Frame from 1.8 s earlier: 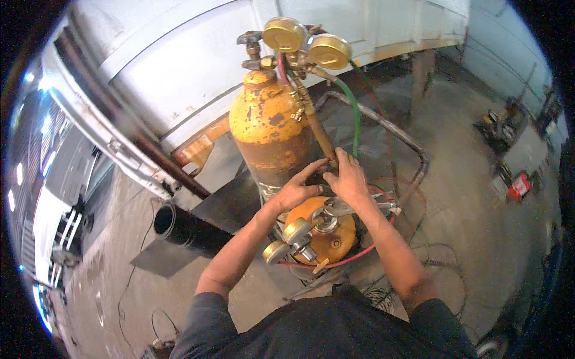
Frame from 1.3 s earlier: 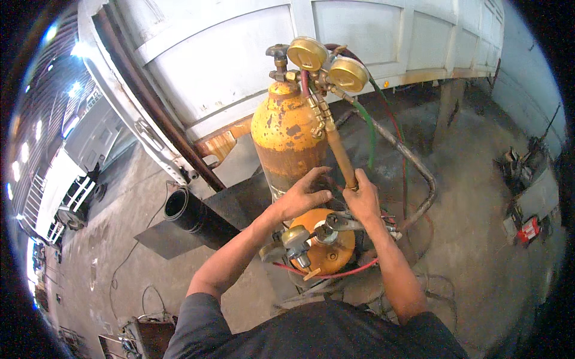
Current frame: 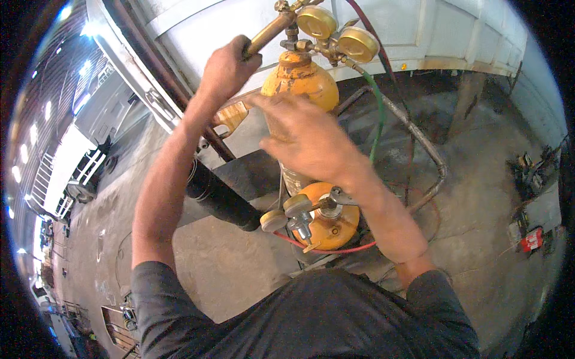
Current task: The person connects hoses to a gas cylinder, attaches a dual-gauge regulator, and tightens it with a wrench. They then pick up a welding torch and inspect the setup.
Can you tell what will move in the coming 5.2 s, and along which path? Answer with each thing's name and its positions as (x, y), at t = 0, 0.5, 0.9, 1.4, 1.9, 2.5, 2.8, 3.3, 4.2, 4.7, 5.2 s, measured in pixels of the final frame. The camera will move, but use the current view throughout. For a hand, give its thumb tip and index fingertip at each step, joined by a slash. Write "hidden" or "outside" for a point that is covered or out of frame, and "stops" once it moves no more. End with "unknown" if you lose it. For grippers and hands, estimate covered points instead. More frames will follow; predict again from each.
brass welding torch: (258, 43) (445, 17) (478, 129) (443, 151) (278, 192) (215, 238) (203, 230) (193, 221) (204, 242) (212, 254) (214, 261)
red and green torch hoses: (364, 20) (516, 127) (471, 257) (440, 242) (385, 267) (298, 292) (258, 290) (225, 286) (270, 301) (287, 301) (291, 305)
left hand: (261, 55)/(250, 50) (423, 4)/outside (459, 103)/(482, 107) (436, 126)/(449, 123) (155, 87)/(165, 79) (133, 197)/(137, 186) (145, 178)/(152, 167) (179, 191)/(184, 184) (226, 274)/(224, 268) (223, 274)/(235, 282) (175, 252)/(192, 248)
right hand: (272, 132)/(266, 93) (547, 127)/(551, 111) (485, 199)/(492, 166) (450, 219)/(451, 173) (327, 257)/(321, 218) (262, 263)/(260, 252) (237, 277)/(233, 253) (208, 265)/(211, 240) (225, 275)/(226, 268) (238, 290)/(232, 269) (241, 296)/(237, 275)

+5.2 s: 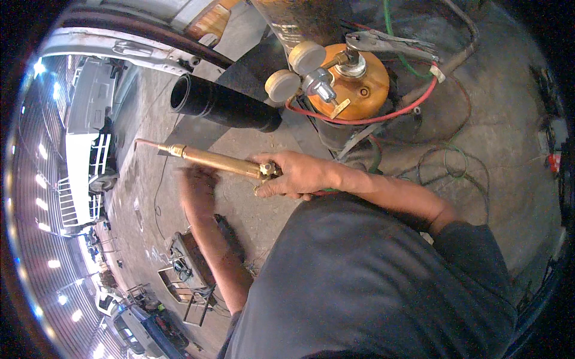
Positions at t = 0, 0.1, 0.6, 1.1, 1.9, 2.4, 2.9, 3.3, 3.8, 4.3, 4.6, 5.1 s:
brass welding torch: (218, 162) (214, 171) (212, 175) (213, 175) (216, 168) (219, 165) (220, 161) (220, 164) (221, 167) (221, 166) (221, 168) (222, 174)
red and green torch hoses: (327, 192) (370, 158) (376, 156) (377, 156) (330, 190) (322, 188) (320, 187) (377, 154) (375, 158) (375, 159) (374, 158) (374, 154)
left hand: (180, 174)/(198, 162) (139, 179)/(154, 155) (114, 180)/(111, 167) (118, 169)/(116, 169) (142, 163)/(160, 142) (172, 160)/(191, 151) (174, 154)/(192, 148) (176, 156)/(192, 150) (174, 163)/(192, 149) (125, 186)/(133, 168) (121, 171)/(132, 164) (127, 165)/(136, 160)
right hand: (261, 197)/(252, 172) (261, 204)/(252, 179) (262, 206)/(261, 187) (264, 206)/(259, 183) (263, 200)/(261, 187) (262, 196)/(267, 185) (262, 194)/(262, 182) (262, 198)/(264, 182) (262, 197)/(267, 184) (265, 198)/(267, 183) (264, 201)/(271, 188) (265, 203)/(271, 189)

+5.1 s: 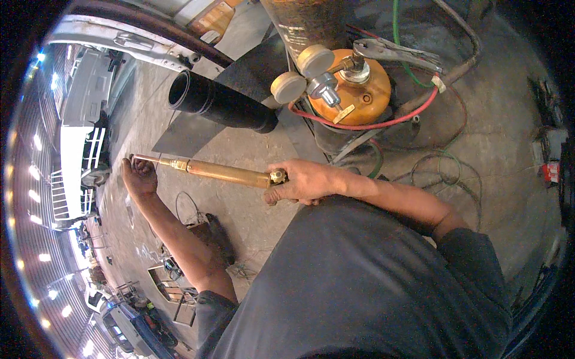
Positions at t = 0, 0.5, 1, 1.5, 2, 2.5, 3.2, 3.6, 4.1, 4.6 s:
brass welding torch: (223, 173) (221, 172) (221, 177) (229, 175) (225, 174) (225, 152) (268, 135) (270, 128) (287, 132) (306, 131)
steel locking pliers: (393, 53) (393, 53) (393, 53) (393, 53) (393, 53) (393, 53) (387, 71) (385, 64) (392, 71) (392, 71)
red and green torch hoses: (376, 160) (374, 159) (374, 161) (374, 169) (358, 176) (321, 157) (360, 110) (361, 104) (354, 100) (350, 103)
left hand: (122, 160)/(132, 155) (123, 165)/(132, 163) (122, 167)/(132, 161) (196, 159)/(213, 162) (186, 148)/(200, 164) (173, 134)/(192, 146) (232, 134)/(246, 136) (240, 125)/(253, 127) (267, 128)/(281, 124) (299, 127)/(310, 125)
right hand: (266, 205)/(272, 190) (264, 203)/(269, 190) (268, 209)/(268, 192) (263, 208)/(266, 193) (253, 208)/(259, 193) (320, 175)/(315, 147) (403, 96)/(424, 95) (392, 105)/(399, 84) (367, 105)/(368, 86) (365, 114)/(364, 88)

